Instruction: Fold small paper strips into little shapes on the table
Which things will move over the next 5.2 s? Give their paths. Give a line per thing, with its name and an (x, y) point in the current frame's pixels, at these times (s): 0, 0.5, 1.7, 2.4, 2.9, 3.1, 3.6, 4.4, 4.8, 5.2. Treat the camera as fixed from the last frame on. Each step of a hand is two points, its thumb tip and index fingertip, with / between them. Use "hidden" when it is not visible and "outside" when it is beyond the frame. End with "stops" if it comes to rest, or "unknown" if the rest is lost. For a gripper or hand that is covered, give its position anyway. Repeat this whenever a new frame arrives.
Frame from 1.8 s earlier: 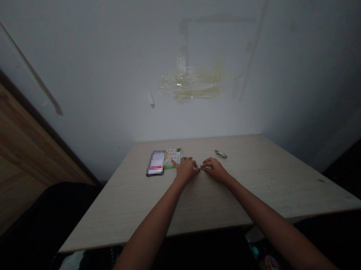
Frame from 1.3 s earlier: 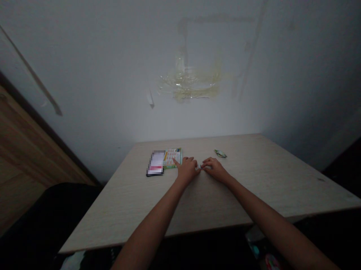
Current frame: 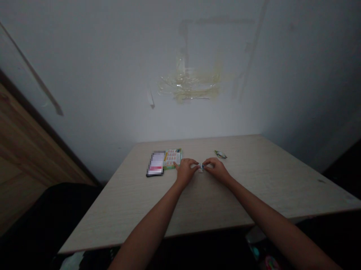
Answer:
left hand: (198, 166)/(198, 165) (200, 164)/(200, 164) (198, 163)/(198, 164) (195, 161)/(195, 161) (193, 160)/(194, 161) (193, 160)/(194, 161) (192, 160)/(194, 160) (198, 168)/(198, 168) stops
right hand: (205, 167)/(203, 166) (203, 165)/(203, 166) (204, 164)/(203, 165) (207, 160)/(206, 161) (208, 158)/(208, 160) (209, 157)/(209, 159) (210, 157)/(209, 159) (210, 163)/(207, 164) (208, 165)/(208, 165) (206, 168)/(207, 165)

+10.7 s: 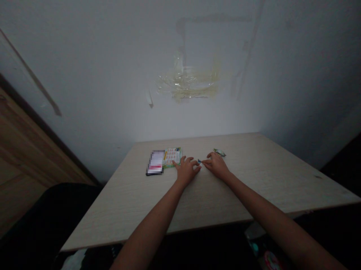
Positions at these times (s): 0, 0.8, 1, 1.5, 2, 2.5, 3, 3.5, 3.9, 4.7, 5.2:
left hand: (200, 167)/(199, 165) (201, 167)/(199, 166) (200, 167)/(199, 166) (199, 168)/(199, 166) (201, 168)/(199, 164) (199, 167)/(198, 163) (196, 165)/(196, 162) (198, 167)/(200, 163) (200, 168)/(203, 164) (192, 168)/(197, 160) (195, 170)/(201, 162)

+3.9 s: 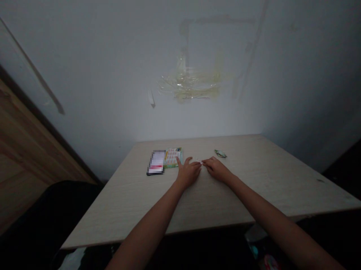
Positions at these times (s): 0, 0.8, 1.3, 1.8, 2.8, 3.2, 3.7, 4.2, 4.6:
left hand: (201, 169)/(203, 165) (193, 169)/(198, 161) (196, 170)/(202, 162) (195, 169)/(199, 160) (195, 167)/(197, 161) (195, 165)/(197, 160) (195, 163)/(196, 158) (199, 169)/(201, 165) (197, 167)/(199, 162)

